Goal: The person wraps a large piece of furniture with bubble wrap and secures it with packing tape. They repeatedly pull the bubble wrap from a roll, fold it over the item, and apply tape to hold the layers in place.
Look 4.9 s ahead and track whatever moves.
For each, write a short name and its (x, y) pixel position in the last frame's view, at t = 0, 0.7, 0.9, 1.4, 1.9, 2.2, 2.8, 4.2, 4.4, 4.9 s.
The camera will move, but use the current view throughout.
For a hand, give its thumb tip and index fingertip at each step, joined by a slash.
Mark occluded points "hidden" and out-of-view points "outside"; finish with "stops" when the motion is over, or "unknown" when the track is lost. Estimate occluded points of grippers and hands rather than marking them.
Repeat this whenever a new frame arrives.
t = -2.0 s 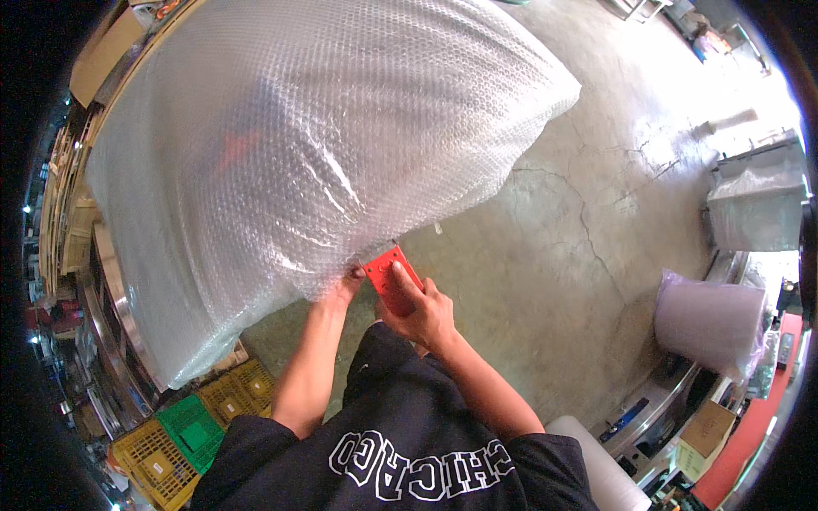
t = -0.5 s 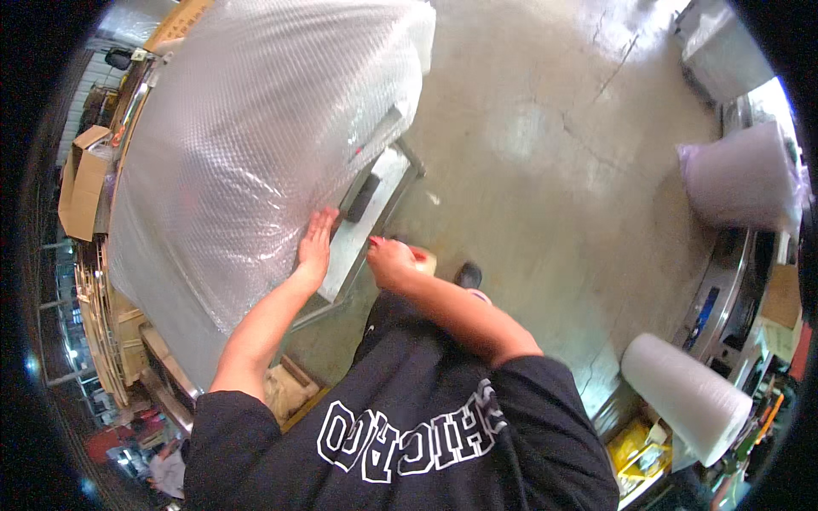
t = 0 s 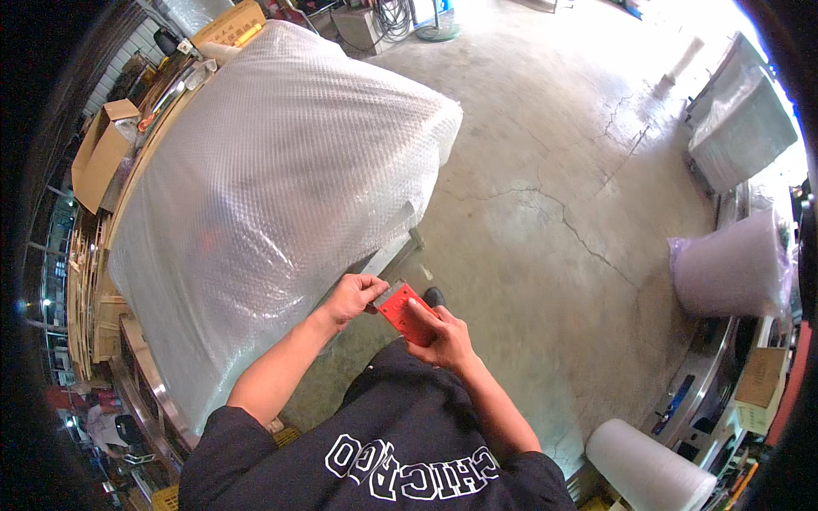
red tape dispenser with clear tape roll: (406, 314) (420, 254) (424, 253) (415, 256) (398, 255) (399, 244) (448, 268) (384, 238) (388, 260) (336, 305)
left hand: (385, 283)/(388, 289) (391, 265)/(397, 278) (390, 247)/(404, 254) (364, 243)/(370, 240) (366, 263)/(372, 258) (381, 230)/(370, 197) (400, 228)/(392, 213) (434, 170)/(445, 164) (413, 179)/(421, 170) (345, 249)/(342, 240)
right hand: (412, 342)/(412, 299) (420, 281)/(419, 236) (430, 278)/(427, 234) (419, 286)/(416, 244) (399, 278)/(398, 240) (402, 267)/(401, 237) (421, 275)/(421, 269) (396, 235)/(395, 217) (397, 260)/(393, 241) (344, 303)/(344, 277)

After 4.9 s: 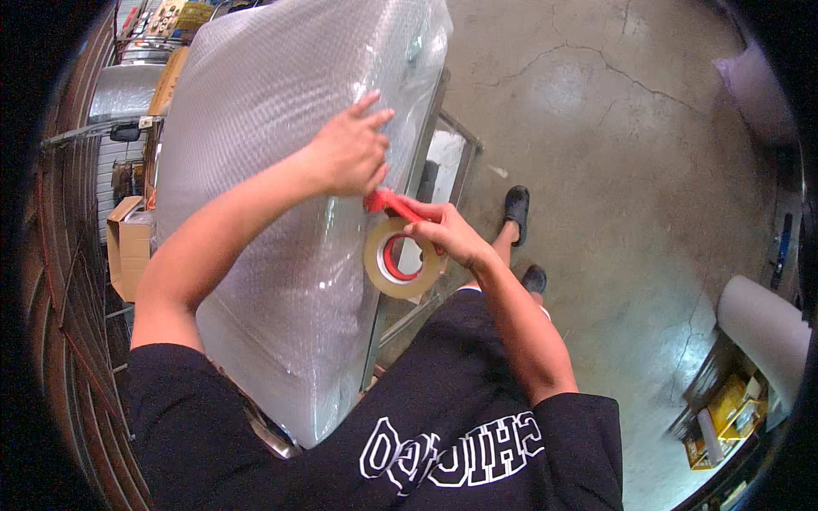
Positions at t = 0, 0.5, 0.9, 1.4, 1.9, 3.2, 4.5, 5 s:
red tape dispenser with clear tape roll: (400, 243) (373, 367) (369, 430) (355, 457) (350, 433) (352, 452) (334, 410) (354, 388)
left hand: (376, 171)/(369, 165) (345, 322)/(357, 296) (343, 319)/(355, 298) (364, 452)/(361, 439) (355, 415)/(354, 404) (329, 446)/(343, 437) (300, 418)/(299, 426) (346, 376)/(356, 382)
right hand: (407, 234)/(396, 207) (376, 369)/(367, 335) (371, 434)/(366, 407) (355, 449)/(353, 442) (350, 444)/(355, 429) (363, 461)/(341, 446) (331, 409)/(336, 415) (344, 391)/(356, 386)

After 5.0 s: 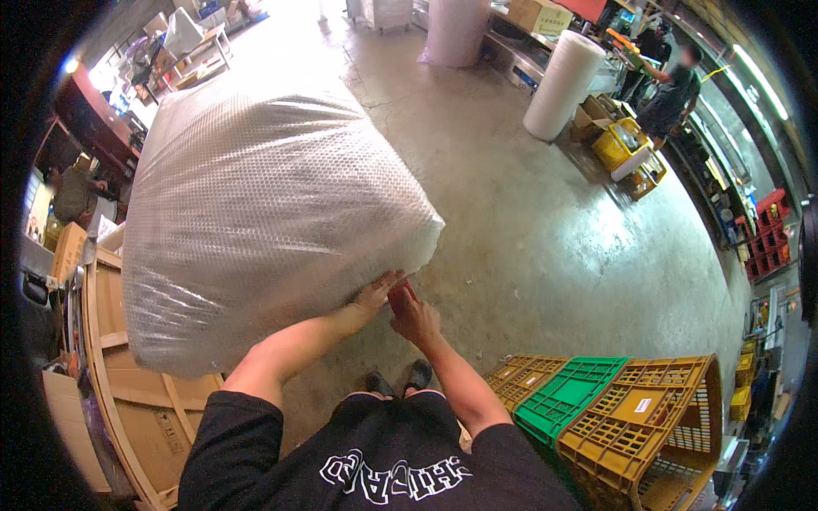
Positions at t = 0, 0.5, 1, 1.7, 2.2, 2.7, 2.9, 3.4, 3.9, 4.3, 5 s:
red tape dispenser with clear tape roll: (403, 301) (407, 371) (298, 412) (289, 448) (298, 485) (279, 485) (266, 445) (250, 388) (257, 383) (291, 396) (443, 450)
left hand: (384, 297)/(397, 282) (392, 338)/(386, 336) (284, 380)/(286, 381) (267, 434)/(277, 435) (271, 469)/(276, 467) (258, 467)/(259, 463) (216, 415)/(211, 413) (178, 334)/(179, 314) (239, 370)/(248, 359) (239, 364)/(247, 349) (269, 391)/(267, 366)
right hand: (398, 325)/(401, 298) (391, 382)/(410, 354) (300, 431)/(297, 403) (297, 459)/(286, 438) (324, 499)/(321, 479) (303, 501)/(289, 479) (273, 462)/(261, 437) (254, 409)/(248, 375) (259, 401)/(261, 371) (284, 406)/(290, 392) (426, 456)/(458, 435)

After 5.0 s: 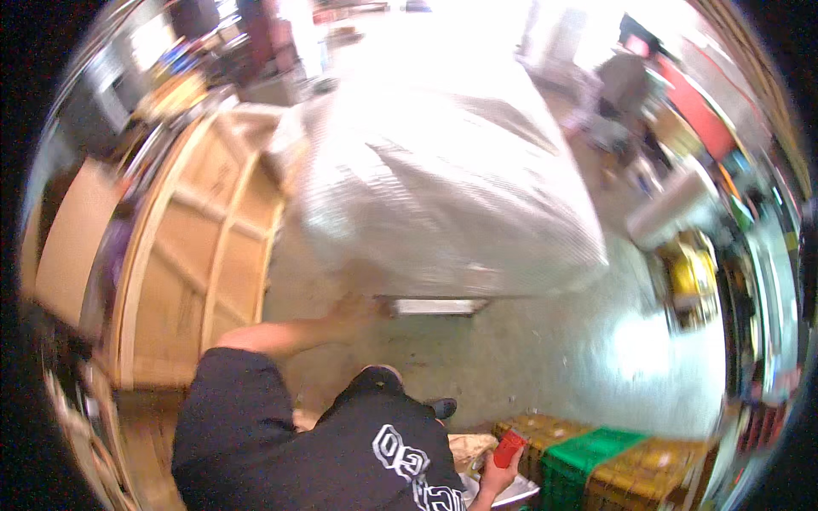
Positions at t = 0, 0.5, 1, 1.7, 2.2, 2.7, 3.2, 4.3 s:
red tape dispenser with clear tape roll: (507, 451) (421, 381) (341, 374) (291, 345) (286, 355) (303, 339) (313, 307) (324, 304)
left hand: (369, 337)/(378, 313) (360, 326)/(343, 313) (342, 286)/(334, 274) (315, 322)/(320, 333) (309, 328)/(312, 336) (313, 286)/(320, 280) (308, 255)/(312, 246) (333, 318)/(339, 313)
right hand: (490, 452)/(526, 441) (415, 389)/(444, 368) (333, 386)/(361, 367) (300, 375)/(318, 347) (298, 376)/(312, 353) (311, 356)/(332, 333) (322, 332)/(345, 303) (342, 331)/(362, 308)

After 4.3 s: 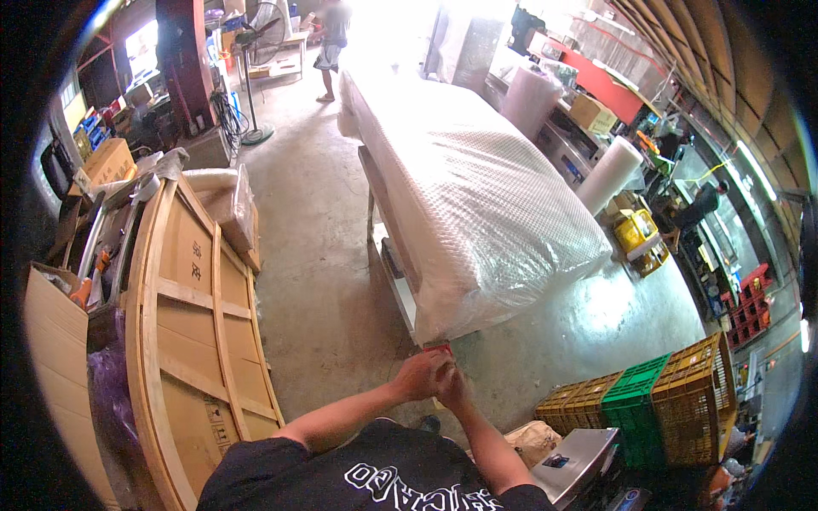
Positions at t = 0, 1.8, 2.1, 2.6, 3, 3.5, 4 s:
red tape dispenser with clear tape roll: (438, 356) hidden hidden (602, 464) stops
left hand: (440, 367)/(439, 361) (511, 362)/(504, 360) (571, 332)/(562, 331) (578, 251)/(572, 253) (567, 269)/(561, 274) (579, 206)/(576, 210) (616, 182)/(609, 184)
right hand: (425, 378)/(438, 349) (572, 429)/(586, 429) (590, 348)/(595, 346) (624, 283)/(623, 281) (630, 226)/(630, 226) (626, 177)/(623, 176) (616, 151)/(615, 149)

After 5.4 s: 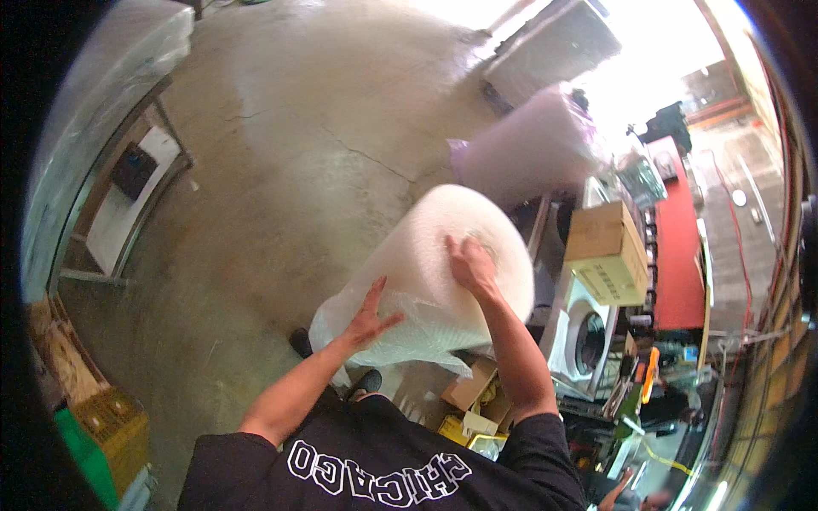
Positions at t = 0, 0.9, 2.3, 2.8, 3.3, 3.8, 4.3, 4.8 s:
white bubble wrap roll: (428, 281) (338, 132) (167, 90) (151, 69) (142, 63) (141, 63) (181, 57) (208, 46)
left hand: (402, 325)/(373, 283) (131, 325)/(114, 308) (70, 317)/(72, 319) unknown
right hand: (444, 238)/(461, 249) (359, 73)/(391, 63) (112, 178)/(112, 164) (116, 138)/(116, 136) (94, 131)/(96, 128) (89, 135)/(91, 132) (92, 134)/(90, 132) (107, 111)/(112, 94)

